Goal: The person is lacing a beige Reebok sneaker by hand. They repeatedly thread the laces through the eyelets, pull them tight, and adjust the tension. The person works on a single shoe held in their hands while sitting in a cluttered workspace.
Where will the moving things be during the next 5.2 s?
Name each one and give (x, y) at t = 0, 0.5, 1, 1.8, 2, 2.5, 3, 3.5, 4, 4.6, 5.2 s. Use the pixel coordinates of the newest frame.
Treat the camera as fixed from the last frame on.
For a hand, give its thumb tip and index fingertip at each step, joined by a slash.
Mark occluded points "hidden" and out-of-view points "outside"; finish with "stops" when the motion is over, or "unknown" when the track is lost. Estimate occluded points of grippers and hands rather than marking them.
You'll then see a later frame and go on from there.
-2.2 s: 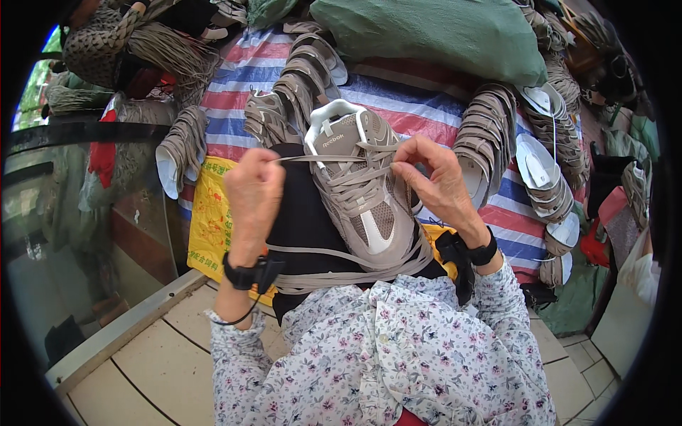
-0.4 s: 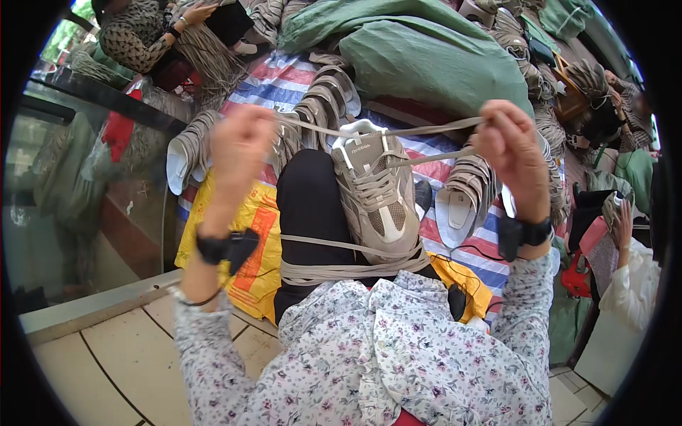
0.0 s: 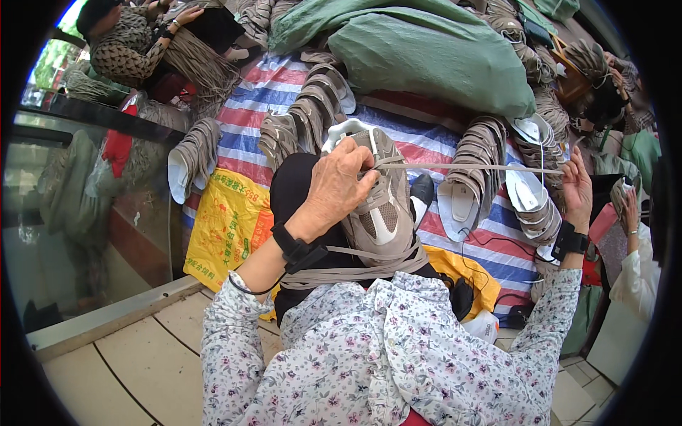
flat beige shoelace: (392, 166) (387, 164) (345, 177) (350, 180) (350, 179) (354, 180) (336, 184) (350, 180) (359, 179) (364, 187) (353, 208)
left hand: (372, 172)/(366, 165) (361, 159)/(359, 151) (167, 152)/(175, 139) (175, 212)/(180, 203) (182, 214)/(187, 207) (180, 217)/(183, 208) (134, 234)/(135, 225) (319, 206)/(332, 215) (321, 261)/(327, 268) (242, 181)/(245, 157) (340, 215)/(350, 180)
right hand: (580, 157)/(574, 145) (549, 157)/(546, 150) (389, 169)/(383, 168) (383, 166)/(375, 164) (396, 172)/(379, 162) (385, 166)/(372, 159) (373, 186)/(362, 178) (334, 280)/(314, 278) (352, 241)/(346, 228) (364, 414)/(359, 401) (367, 201)/(359, 205)

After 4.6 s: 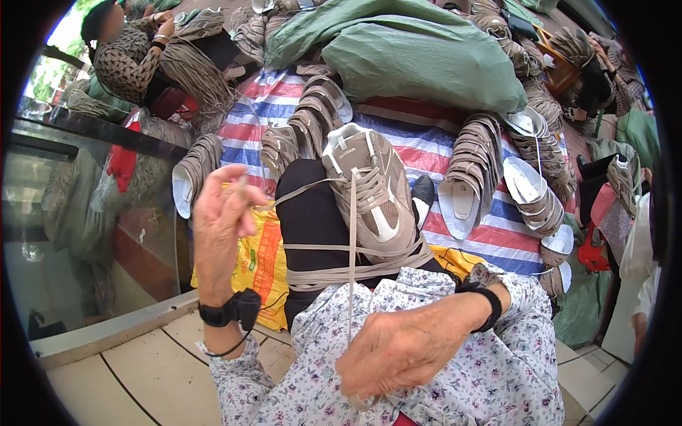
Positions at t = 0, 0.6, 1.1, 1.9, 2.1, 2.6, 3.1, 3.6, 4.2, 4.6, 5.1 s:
flat beige shoelace: (354, 181) (347, 205) (345, 187) (350, 178) (354, 180) (360, 182) (348, 180) (352, 178) (352, 174) (356, 171) (359, 176)
left hand: (242, 186)/(244, 166) (335, 213)/(343, 180) (325, 177)/(325, 185) (339, 181)/(336, 188) (343, 177)/(341, 184) (348, 170)/(345, 175) (334, 179)/(345, 185) (350, 205)/(345, 205) (330, 186)/(327, 191) (200, 166)/(210, 163) (206, 181)/(206, 166)
right hand: (369, 402)/(364, 390) (359, 196)/(353, 202) (351, 227)/(357, 218) (367, 409)/(376, 387) (366, 416)/(372, 394) (379, 220)/(377, 214) (370, 177)/(367, 171) (377, 178)/(368, 167) (400, 156)/(389, 146) (495, 119)/(492, 118) (507, 144)/(503, 137)

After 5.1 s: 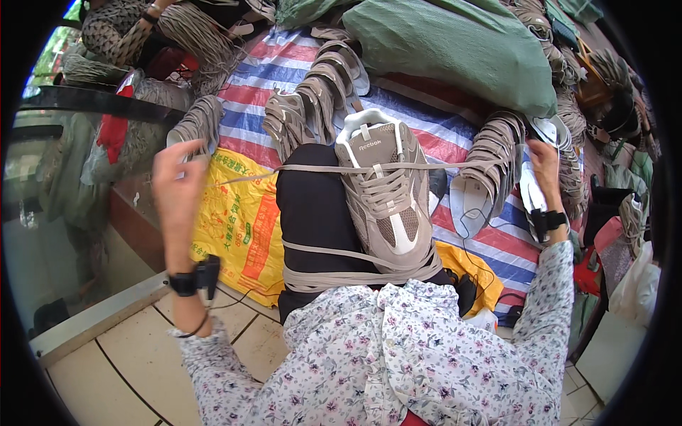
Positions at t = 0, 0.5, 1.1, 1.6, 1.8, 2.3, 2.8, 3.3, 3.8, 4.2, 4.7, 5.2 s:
flat beige shoelace: (377, 168) (377, 171) (375, 169) (376, 168) (373, 172) (380, 162) (378, 163) (378, 168) (377, 170) (372, 182) (375, 183) (379, 173)
left hand: (200, 162)/(200, 144) (351, 167)/(342, 170) (297, 192)/(302, 198) (130, 251)/(133, 243) (111, 263)/(112, 250) (241, 175)/(248, 165) (353, 182)/(345, 184) (349, 175)/(342, 186) (349, 177)/(342, 186) (352, 176)/(341, 180) (346, 175)/(339, 178) (357, 181)/(351, 175)
right hand: (535, 154)/(533, 146) (400, 171)/(401, 163) (426, 156)/(424, 152) (506, 133)/(500, 125) (545, 134)/(539, 123) (547, 215)/(545, 212) (511, 196)/(508, 194) (428, 158)/(421, 154) (413, 157)/(405, 151) (375, 160)/(370, 158) (367, 174)/(367, 166) (412, 122)/(409, 116)

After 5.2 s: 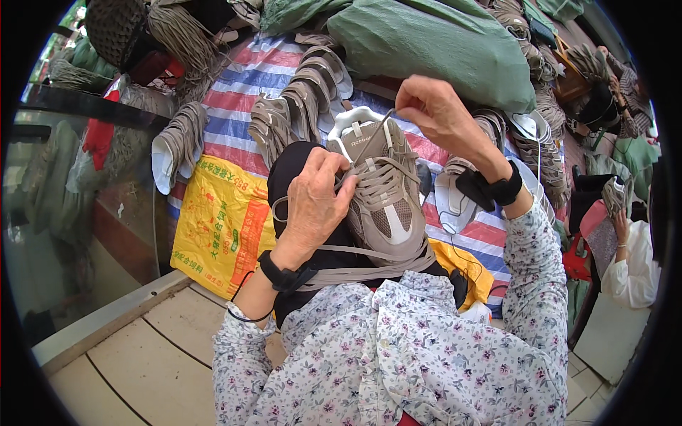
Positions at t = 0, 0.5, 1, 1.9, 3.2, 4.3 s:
flat beige shoelace: (371, 166) (371, 166) (371, 159) (382, 168) (366, 153) (330, 139)
left hand: (350, 176)/(344, 169) (345, 173)/(341, 170) (330, 174)/(335, 161) (376, 155)/(378, 148) (140, 184)/(138, 179) (54, 203)/(57, 163)
right hand: (400, 118)/(397, 112) (410, 99)/(400, 107) (517, 39)/(511, 37) (393, 159)/(394, 160) (398, 150)/(397, 145) (374, 154)/(364, 150)

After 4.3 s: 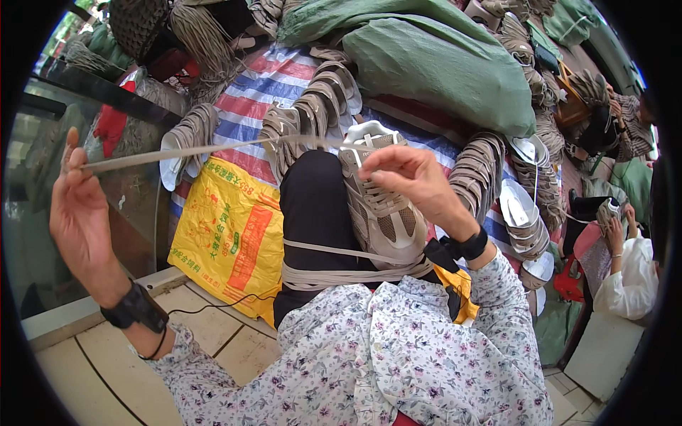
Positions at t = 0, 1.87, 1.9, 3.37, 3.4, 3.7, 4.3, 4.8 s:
flat beige shoelace: (346, 149) (375, 176) (375, 176) (366, 190) (366, 190) (365, 191) (364, 192) (355, 199)
left hand: (67, 178)/(74, 139) (338, 178)/(335, 181) (338, 178)/(336, 180) (346, 173)/(342, 175) (347, 172)/(343, 175) (341, 175)/(337, 177) stops
right hand: (382, 167)/(373, 163) (412, 159)/(413, 162) (412, 159)/(412, 162) (365, 171)/(362, 166) (364, 170)/(361, 165) (364, 171)/(360, 166) (363, 171)/(358, 166) (359, 175)/(357, 171)

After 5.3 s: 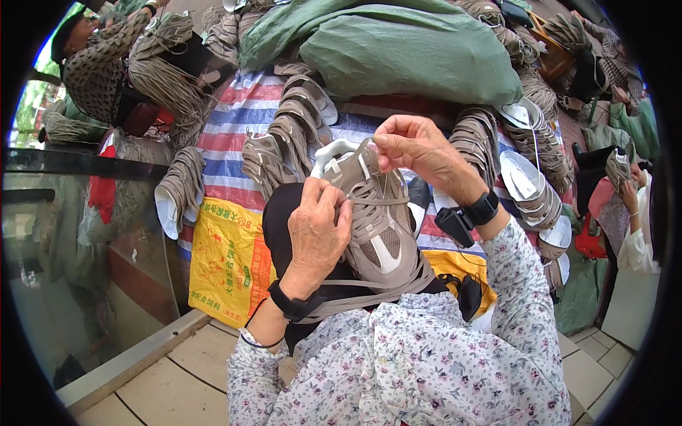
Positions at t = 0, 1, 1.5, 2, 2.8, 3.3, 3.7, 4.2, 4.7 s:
beige Reebok sneaker: (367, 213) (360, 211) (367, 214) (369, 218) (355, 212) (350, 214) (346, 212) (352, 212) (353, 216)
flat beige shoelace: (361, 192) (355, 190) (364, 201) (367, 202) (340, 193) (340, 185) (340, 179) (343, 179) (321, 172)
left hand: (346, 202)/(339, 200) (319, 193)/(324, 195) (352, 180)/(354, 173) (361, 177)/(363, 166) (313, 169)/(315, 164) (286, 187)/(286, 183) (209, 225)/(208, 223) (200, 236)/(199, 236) (145, 203)/(145, 198)
right hand: (380, 136)/(376, 142) (471, 27)/(465, 31) (384, 168)/(382, 168) (378, 178)/(379, 175) (362, 202)/(364, 196) (359, 185)/(368, 178) (369, 174)/(380, 182) (366, 162)/(369, 163) (368, 177)/(351, 169)

